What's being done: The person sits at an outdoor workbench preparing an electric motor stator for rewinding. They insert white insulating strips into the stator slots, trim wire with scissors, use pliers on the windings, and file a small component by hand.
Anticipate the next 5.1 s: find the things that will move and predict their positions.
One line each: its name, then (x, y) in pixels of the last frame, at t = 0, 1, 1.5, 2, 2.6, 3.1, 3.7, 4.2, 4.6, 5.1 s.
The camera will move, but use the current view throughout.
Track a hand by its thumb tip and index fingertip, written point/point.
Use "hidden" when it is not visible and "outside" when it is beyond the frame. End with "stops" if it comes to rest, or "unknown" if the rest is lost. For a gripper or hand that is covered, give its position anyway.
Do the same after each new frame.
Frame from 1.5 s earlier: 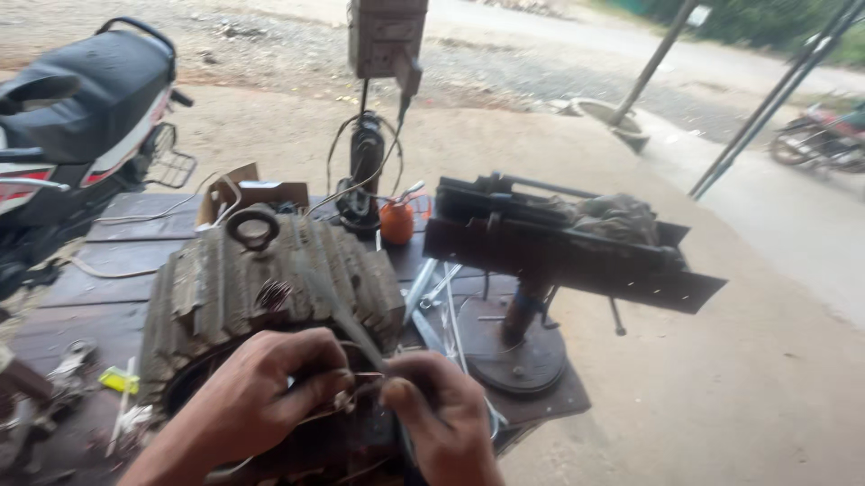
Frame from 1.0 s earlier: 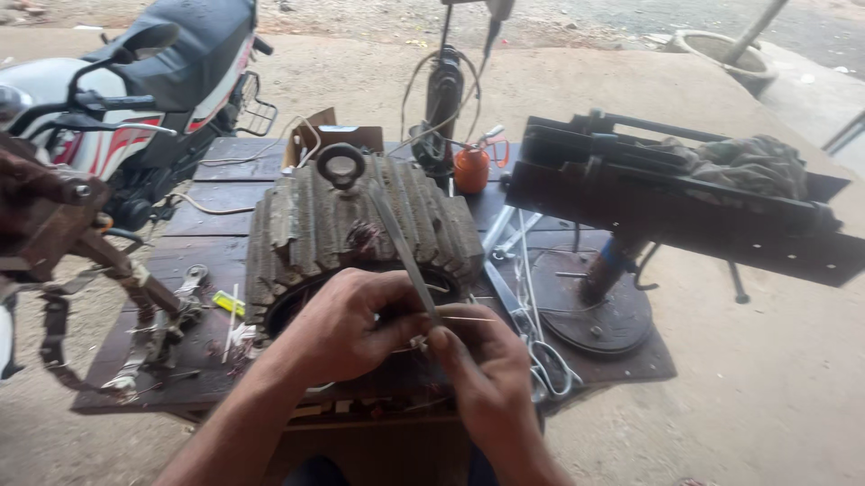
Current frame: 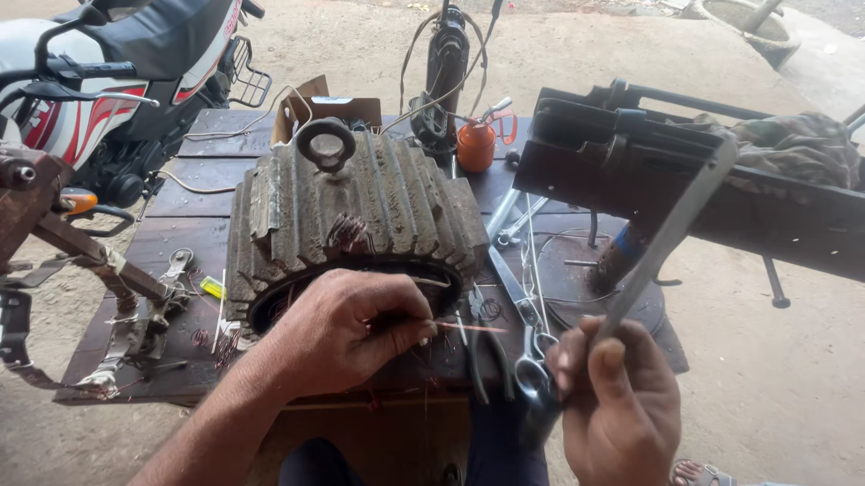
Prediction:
long scraper blade with black handle: (624, 300) (511, 363) (466, 321) (562, 352) (561, 397) (516, 346) (529, 408) (505, 344) (529, 353) (546, 417)
copper lead wire: (466, 327) (439, 343) (467, 341) (460, 361) (449, 374) (443, 378) (435, 386) (430, 380) (434, 382) (449, 369)
left hand: (428, 334)/(418, 324) (388, 341)/(407, 329) (419, 333)/(431, 328) (416, 338)/(426, 334) (409, 348)/(424, 342) (403, 351)/(419, 343) (407, 351)/(417, 349) (404, 348)/(417, 350) (407, 346)/(418, 346) (410, 346)/(422, 337)
right hand: (618, 352)/(588, 327) (536, 352)/(522, 324) (444, 349)/(453, 290) (516, 376)/(550, 316) (529, 399)/(541, 345) (498, 354)/(481, 327) (453, 426)/(493, 408) (431, 375)/(472, 368) (442, 397)/(491, 361) (502, 413)/(528, 399)

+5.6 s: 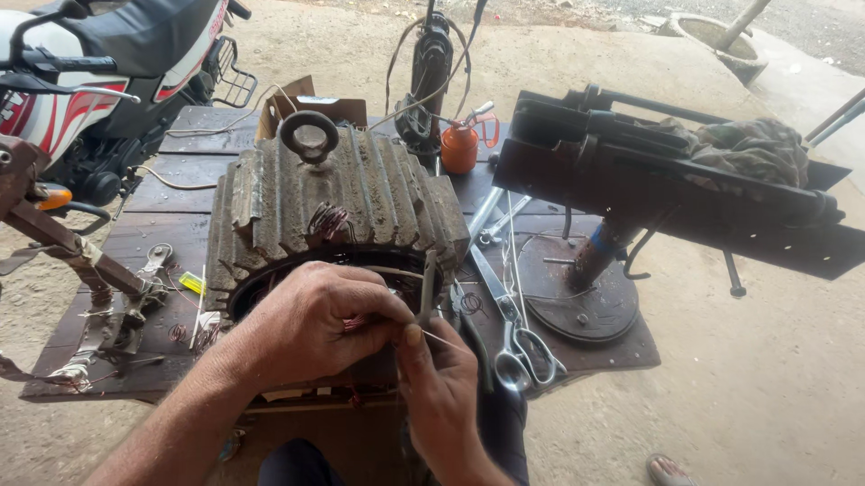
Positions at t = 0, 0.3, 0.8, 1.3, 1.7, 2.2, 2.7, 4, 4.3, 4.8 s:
long scraper blade with black handle: (423, 331) (508, 414) (427, 322) (430, 336) (459, 347) (442, 351) (504, 334) (456, 301) (456, 301) (465, 272)
copper lead wire: (435, 337) (441, 339) (437, 304) (434, 305) (433, 317) (431, 332) (429, 347) hidden hidden hidden
left hand: (395, 335)/(406, 319) (399, 329)/(405, 316) (402, 318)/(397, 308) (388, 322)/(391, 313) (351, 323)/(365, 306) (343, 322)/(348, 305) (379, 339)/(389, 325) (379, 303)/(382, 293) (385, 316)/(386, 305) (364, 294)/(374, 287)
right hand: (415, 334)/(398, 338) (556, 373)/(521, 383) (423, 342)/(420, 317) (415, 326)/(402, 299) (445, 348)/(442, 330) (394, 365)/(399, 345) (495, 333)/(488, 310) (406, 339)/(407, 286) (391, 346)/(400, 309) (382, 334)/(379, 292)

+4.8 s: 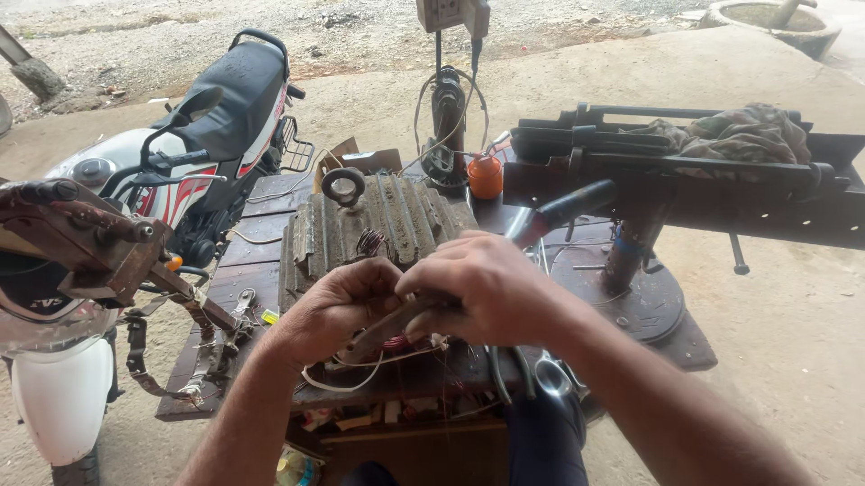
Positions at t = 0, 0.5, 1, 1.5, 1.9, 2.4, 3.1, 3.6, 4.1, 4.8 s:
long scraper blade with black handle: (473, 274) (441, 277) (468, 341) (444, 349) (451, 349) (467, 392) (460, 424) (473, 268) (470, 258) (454, 280)
copper lead wire: hidden hidden (337, 294) (424, 344) (436, 363) (382, 347) (363, 333) (381, 347) (368, 338) (351, 326)
left hand: (398, 305)/(406, 299) (381, 292)/(402, 273) (352, 299)/(355, 289) (398, 321)/(401, 311) (404, 323)/(408, 309) (394, 319)/(389, 314) (388, 316)/(385, 311) (393, 325)/(397, 309) (382, 335)/(390, 314) (382, 328)/(384, 312)
right hand: (409, 331)/(404, 298) (404, 310)/(397, 292) (473, 346)/(453, 318) (414, 346)/(435, 297) (418, 333)/(421, 292) (421, 391)/(452, 339) (376, 422)/(379, 379) (403, 352)/(385, 316) (380, 374)/(378, 367) (375, 351)/(373, 317)

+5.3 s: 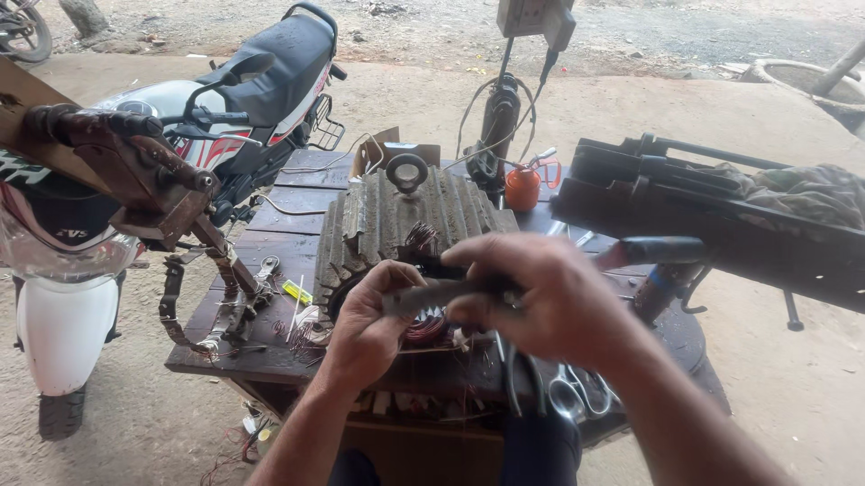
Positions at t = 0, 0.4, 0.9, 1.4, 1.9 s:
long scraper blade with black handle: (541, 274) (512, 293) (526, 289) (499, 279) (503, 293)
left hand: (420, 299)/(429, 283) (430, 314)/(439, 299) (423, 301)/(430, 290) (415, 312)/(430, 298) (418, 317)/(425, 301)
right hand: (452, 305)/(449, 265) (433, 333)/(436, 305) (465, 316)/(458, 267) (417, 310)/(418, 290) (418, 329)/(423, 297)

